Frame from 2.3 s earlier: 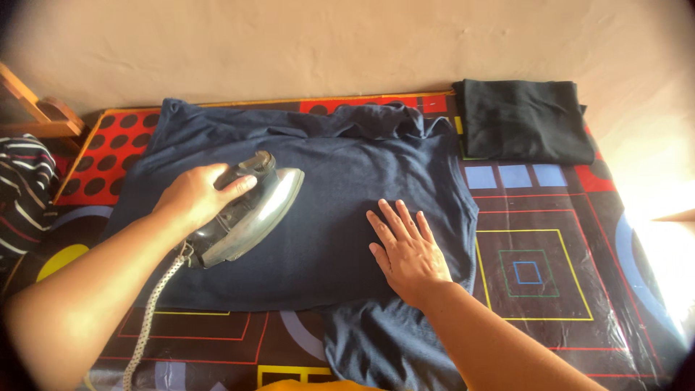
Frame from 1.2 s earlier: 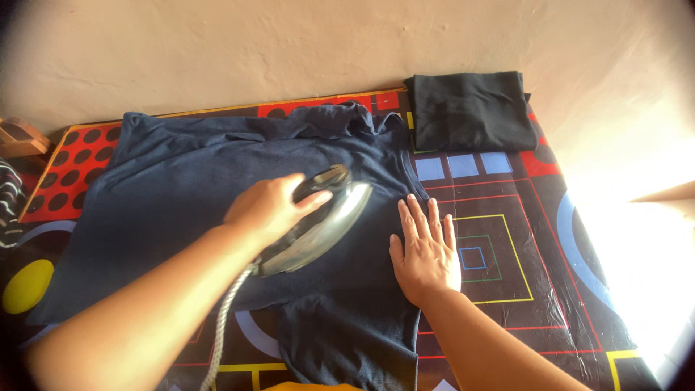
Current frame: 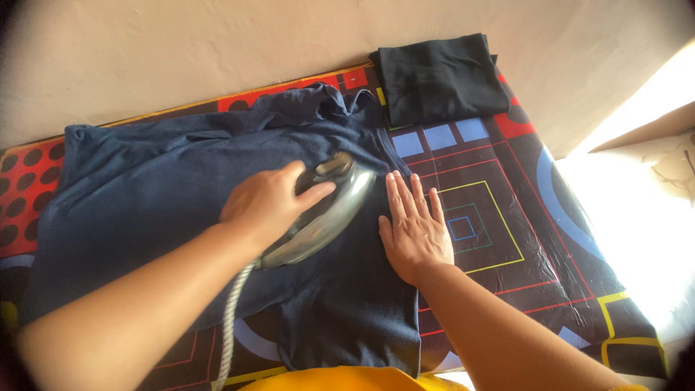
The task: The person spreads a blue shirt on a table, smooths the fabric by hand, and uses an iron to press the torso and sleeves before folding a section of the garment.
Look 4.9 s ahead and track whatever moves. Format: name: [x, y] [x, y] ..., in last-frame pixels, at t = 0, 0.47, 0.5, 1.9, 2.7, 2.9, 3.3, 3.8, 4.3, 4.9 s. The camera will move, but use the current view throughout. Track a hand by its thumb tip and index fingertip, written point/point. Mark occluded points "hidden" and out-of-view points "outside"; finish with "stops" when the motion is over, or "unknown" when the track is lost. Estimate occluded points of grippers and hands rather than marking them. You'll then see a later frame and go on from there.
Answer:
silver and black clothes iron: [317, 212] [272, 219] [258, 221] outside outside outside outside outside outside outside
navy blue t-shirt: [223, 212] [223, 212] [223, 212] [223, 212] [223, 212] [223, 212] [223, 212] [223, 212] [223, 212] [200, 226]
left hand: [330, 190]/[295, 190] [281, 184]/[247, 196] [268, 186]/[235, 199] outside outside outside outside outside [203, 329]/[197, 297] [94, 344]/[121, 304]
right hand: [382, 219]/[393, 175] [385, 219]/[392, 178] [385, 219]/[392, 178] [241, 266]/[226, 229] [183, 273]/[189, 230] [184, 270]/[188, 228] [188, 271]/[191, 226] [204, 342]/[187, 280] [253, 322]/[214, 285] [337, 302]/[313, 256]

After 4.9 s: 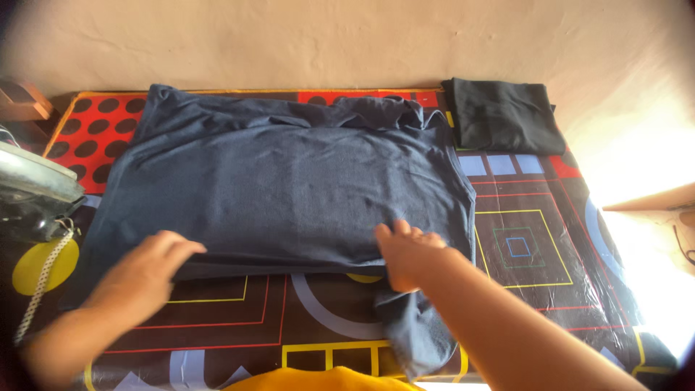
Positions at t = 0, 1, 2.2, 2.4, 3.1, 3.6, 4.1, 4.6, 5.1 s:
navy blue t-shirt: [288, 190] [277, 158] [274, 178] [265, 181] [271, 174] [268, 172] [267, 169] [276, 176] [276, 176]
left hand: [167, 281]/[200, 248] [95, 189]/[79, 194] [78, 234]/[60, 221] [196, 217]/[195, 200] [285, 230]/[282, 195] [337, 146]/[334, 145] [324, 177]/[333, 179] [350, 215]/[353, 192] [325, 204]/[310, 179]
right hand: [409, 283]/[384, 240] [492, 159]/[495, 159] [467, 235]/[474, 224] [413, 214]/[424, 197] [436, 139]/[438, 140] [423, 139]/[419, 129] [442, 199]/[432, 174] [425, 186]/[439, 146] [414, 196]/[412, 178]

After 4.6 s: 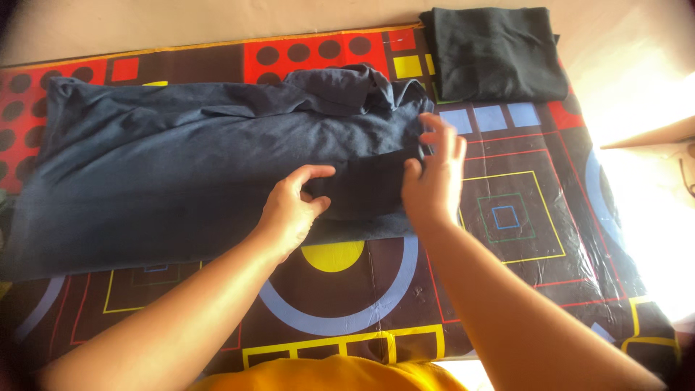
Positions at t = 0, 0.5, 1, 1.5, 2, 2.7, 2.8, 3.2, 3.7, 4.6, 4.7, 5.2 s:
navy blue t-shirt: [228, 176] [228, 176] [228, 176] [227, 168] [232, 216] [241, 225] [242, 225] [234, 194] [236, 200] [234, 236] [222, 243] [240, 208]
left hand: [328, 205]/[330, 179] [301, 195]/[281, 167] [254, 220]/[231, 181] [127, 210]/[102, 180] [126, 283]/[101, 246] [75, 155]/[82, 138] [81, 160]/[78, 145] [38, 133]/[33, 121] [97, 212]/[56, 189] [269, 85]/[278, 83] [225, 52]/[276, 64] [215, 55]/[203, 44]
right hand: [410, 166]/[423, 119] [397, 179]/[394, 158] [365, 198]/[366, 158] [374, 139]/[382, 128] [358, 207]/[370, 173] [371, 106]/[396, 87] [363, 103]/[357, 93] [382, 63]/[362, 29] [350, 157]/[367, 119] [292, 48]/[301, 56] [290, 70]/[287, 82] [390, 22]/[401, 15]

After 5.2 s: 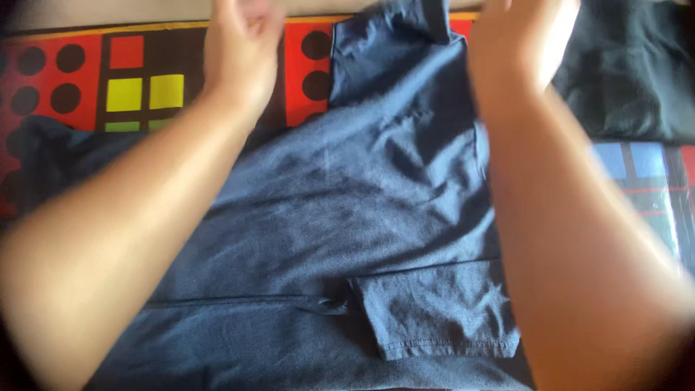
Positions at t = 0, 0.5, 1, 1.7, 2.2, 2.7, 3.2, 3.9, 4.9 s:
silver and black clothes iron: outside outside outside outside outside outside [70, 77] [202, 180] [112, 173]
left hand: [282, 11]/outside [145, 131]/[117, 95] [146, 209]/[102, 190] [124, 119]/[79, 77] [103, 213]/[76, 190] outside [50, 48]/[31, 29] [220, 202]/[203, 169] [129, 158]/[97, 132]
right hand: outside [428, 90]/[456, 42] [414, 171]/[436, 127] [381, 183]/[400, 139] [323, 164]/[332, 119] [305, 194]/[309, 141] [347, 187]/[334, 153] [226, 123]/[210, 110] [295, 228]/[330, 135]

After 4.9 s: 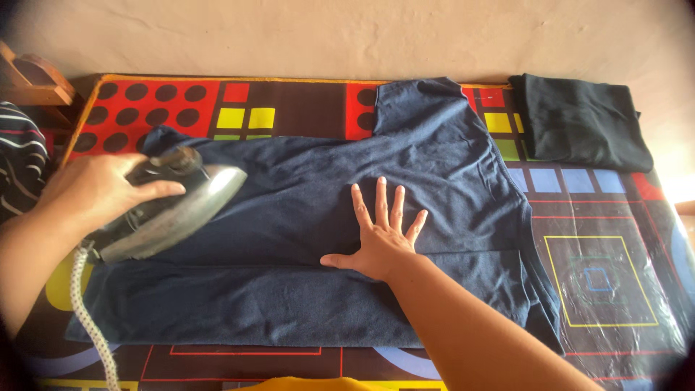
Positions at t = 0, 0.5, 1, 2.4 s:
silver and black clothes iron: [165, 206] [142, 172] [216, 204] [175, 193]
navy blue t-shirt: [320, 234] [320, 234] [303, 223] [317, 233]
left hand: [184, 194]/[156, 170] [148, 143]/[103, 160] [220, 219]/[204, 182] [187, 178]/[154, 165]
right hand: [322, 266]/[358, 186] [323, 273]/[354, 189] [273, 126]/[273, 125] [323, 238]/[347, 175]

